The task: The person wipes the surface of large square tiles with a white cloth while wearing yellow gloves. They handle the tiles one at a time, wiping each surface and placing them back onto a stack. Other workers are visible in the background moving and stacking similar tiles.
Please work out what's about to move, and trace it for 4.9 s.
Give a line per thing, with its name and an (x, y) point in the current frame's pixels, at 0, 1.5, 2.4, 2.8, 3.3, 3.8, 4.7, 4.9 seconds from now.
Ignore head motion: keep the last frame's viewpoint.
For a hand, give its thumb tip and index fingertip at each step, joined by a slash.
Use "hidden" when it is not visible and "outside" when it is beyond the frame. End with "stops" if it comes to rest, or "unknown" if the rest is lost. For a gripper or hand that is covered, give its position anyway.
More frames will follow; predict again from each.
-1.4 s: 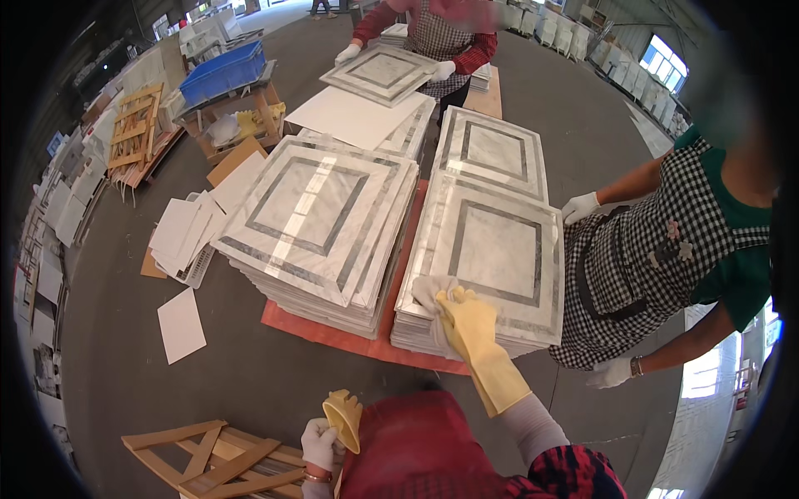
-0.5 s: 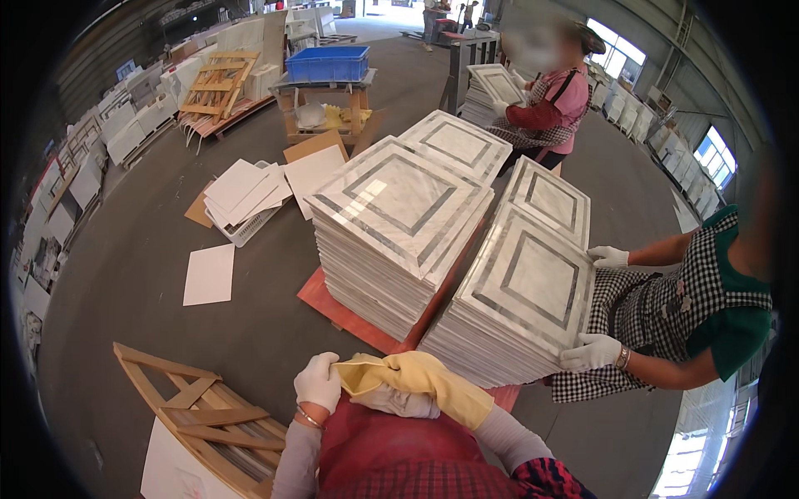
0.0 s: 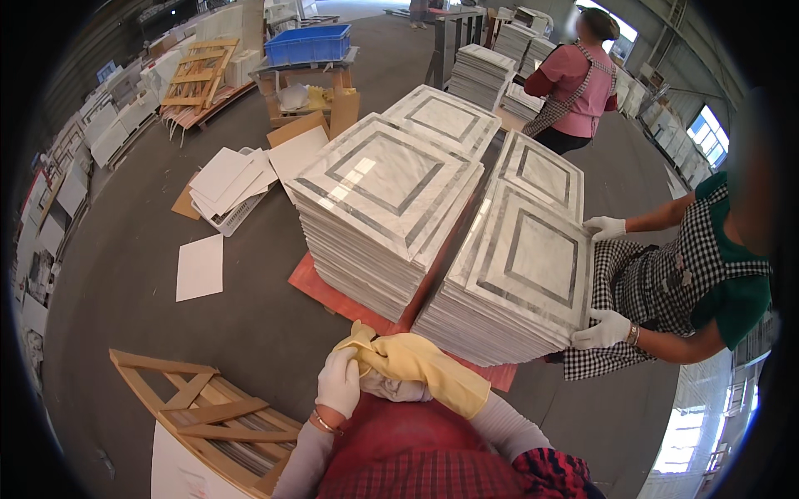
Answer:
white cloth: (395, 387) hidden (423, 348) (443, 337) (446, 348) (409, 351) (388, 361) (386, 361)
left hand: (352, 361)/(354, 353) (314, 321)/(305, 293) (293, 307)/(314, 304) (423, 336)/(419, 317) (441, 343)/(444, 330) (396, 345)/(402, 337) (374, 353)/(380, 348) (371, 355)/(375, 347)
right hand: (363, 354)/(373, 361) (320, 379)/(329, 370) (440, 313)/(434, 329) (460, 306)/(450, 313) (457, 324)/(445, 309) (420, 326)/(410, 308) (395, 336)/(382, 320) (392, 336)/(378, 320)

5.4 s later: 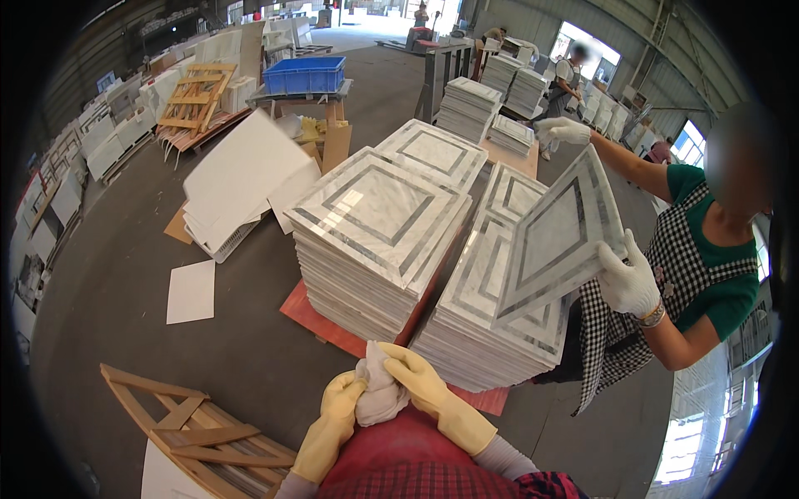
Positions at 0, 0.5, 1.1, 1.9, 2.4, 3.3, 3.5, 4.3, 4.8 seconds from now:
white cloth: (378, 387) (398, 377) (451, 346) (477, 270) (489, 237) (506, 262) (521, 256) (565, 302) (552, 347)
left hand: (365, 382)/(367, 375) (371, 360)/(377, 348) (432, 321)/(438, 313) (475, 286)/(476, 265) (487, 244)/(488, 230) (518, 272)/(517, 255) (527, 248)/(523, 235) (566, 324)/(568, 308) (551, 379)/(558, 365)
right hand: (387, 363)/(375, 347) (420, 358)/(416, 340) (483, 335)/(485, 322) (475, 288)/(477, 261) (490, 243)/(491, 222) (564, 338)/(564, 340) (559, 339)/(556, 343) (570, 352)/(565, 350) (584, 360)/(582, 356)

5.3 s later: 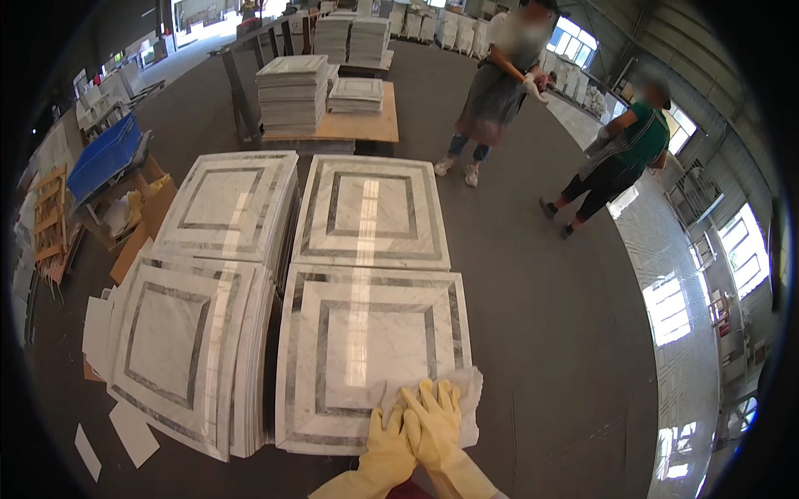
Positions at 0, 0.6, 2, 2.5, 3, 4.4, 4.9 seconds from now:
white cloth: (431, 399) (400, 313) (280, 376) (398, 413) (389, 309) (300, 437) (437, 416)
left hand: (422, 447)/(423, 416) (393, 346)/(387, 310) (279, 389)/(267, 362) (425, 400)/(419, 374) (414, 292)/(407, 270) (305, 412)/(284, 415) (440, 357)/(420, 361)
right hand: (407, 413)/(405, 390) (367, 314)/(366, 292) (559, 463)/(552, 456) (575, 420)/(566, 418) (546, 369)/(539, 369) (518, 263)/(525, 260) (506, 277)/(513, 279)

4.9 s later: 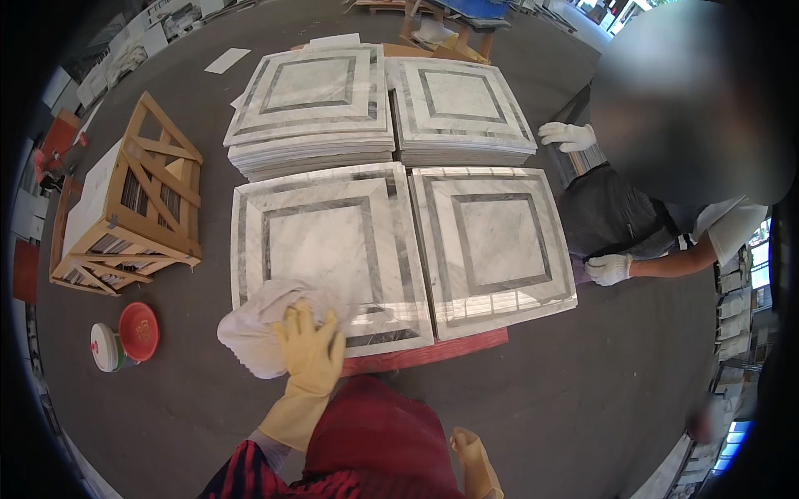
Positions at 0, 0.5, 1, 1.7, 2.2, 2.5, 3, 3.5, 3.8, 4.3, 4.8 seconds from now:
white cloth: (272, 324) (366, 191) (377, 289) (562, 407) (634, 338) (656, 300) (665, 236) (629, 188) (603, 141) (508, 64) (465, 73)
left hand: (337, 336)/(333, 315) (388, 203)/(396, 185) (385, 302)/(397, 280) (556, 410)/(566, 392) (633, 336)/(634, 324) (655, 298)/(654, 288) (666, 235)/(659, 223) (630, 189)/(619, 178) (604, 144)/(592, 131) (520, 78)/(512, 63) (469, 88)/(453, 81)
right hand: (457, 434)/(453, 442) (469, 415)/(467, 407) (500, 327)/(506, 302) (545, 405)/(538, 394) (587, 427)/(582, 425) (599, 408)/(594, 408) (647, 323)/(643, 320) (627, 253)/(622, 251) (610, 210)/(606, 213) (572, 144)/(570, 147) (518, 88)/(518, 91)

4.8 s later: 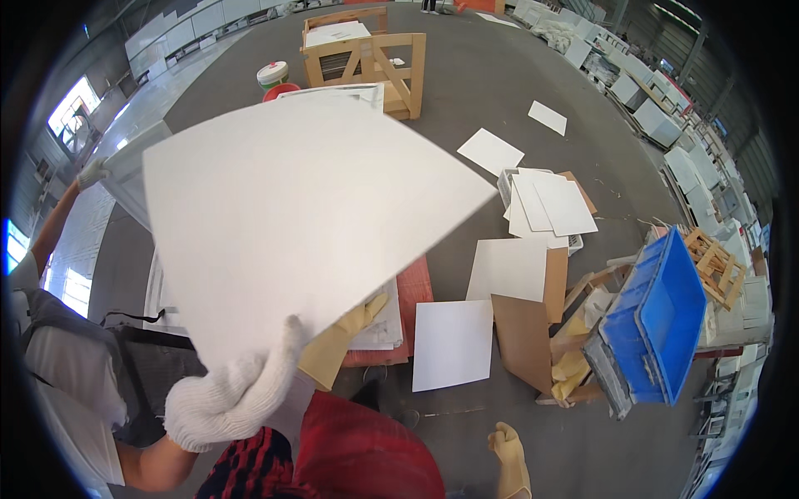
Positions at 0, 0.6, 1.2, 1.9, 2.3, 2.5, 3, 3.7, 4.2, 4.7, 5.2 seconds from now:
white cloth: (340, 254) (349, 216) (358, 297) (362, 276) (363, 269) (361, 236) (357, 201) (367, 305) (353, 267) (334, 331) (267, 273)
crumpled clear plastic wrap: (338, 174) (338, 174) (338, 174) (333, 189) (400, 140) (491, 183) (501, 334) (554, 402) (514, 394) (486, 373) (462, 360)
left hand: (383, 301)/(381, 271) (389, 229)/(386, 210) (406, 318)/(406, 296) (415, 278)/(418, 259) (414, 266)/(411, 248) (411, 236)/(407, 219) (388, 210)/(388, 197) (382, 326)/(384, 306) (397, 276)/(396, 260) (353, 346)/(350, 332) (266, 250)/(262, 247)
right hand: (496, 434)/(492, 434) (450, 462)/(447, 464) (456, 336)/(461, 331) (344, 201)/(358, 200) (423, 150)/(422, 159) (507, 203)/(505, 198) (503, 352)/(494, 352) (556, 418)/(546, 417) (527, 407)/(520, 407) (506, 383)/(497, 382) (484, 365)/(478, 364)

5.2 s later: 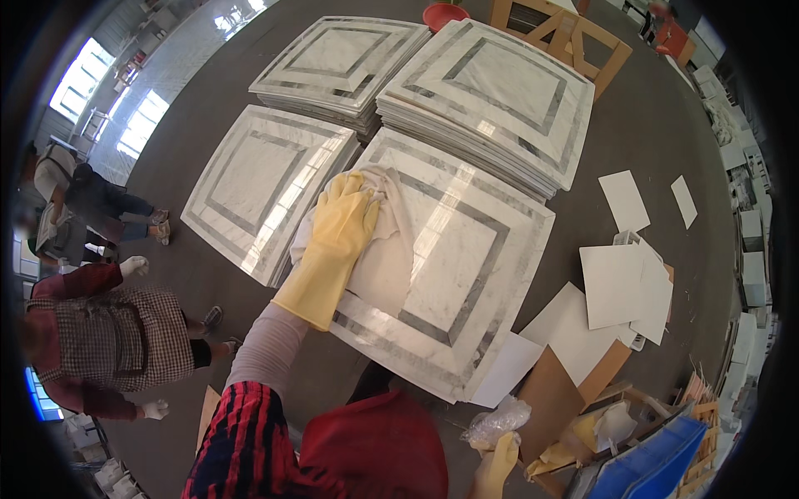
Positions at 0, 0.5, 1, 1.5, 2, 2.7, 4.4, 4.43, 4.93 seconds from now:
white cloth: (362, 231) (397, 184) (438, 203) (497, 230) (413, 297) (406, 194) (385, 209) (393, 201) (446, 182)
crumpled clear plastic wrap: (497, 423) (483, 425) (486, 426) (481, 418) (488, 414) (492, 436) (466, 474) (463, 476) (437, 429)
left hand: (374, 204)/(370, 194) (431, 222)/(421, 217) (469, 219)/(469, 204) (540, 272)/(534, 264) (444, 328)/(435, 315) (417, 199)/(412, 183) (401, 210)/(400, 194) (407, 203)/(405, 187) (492, 211)/(489, 203)
right hand: (509, 435)/(504, 425) (491, 438)/(487, 432) (491, 440)/(486, 432) (490, 430)/(479, 427) (499, 429)/(488, 421) (498, 440)/(489, 435) (473, 486)/(482, 469) (470, 488)/(482, 471) (440, 445)/(443, 435)

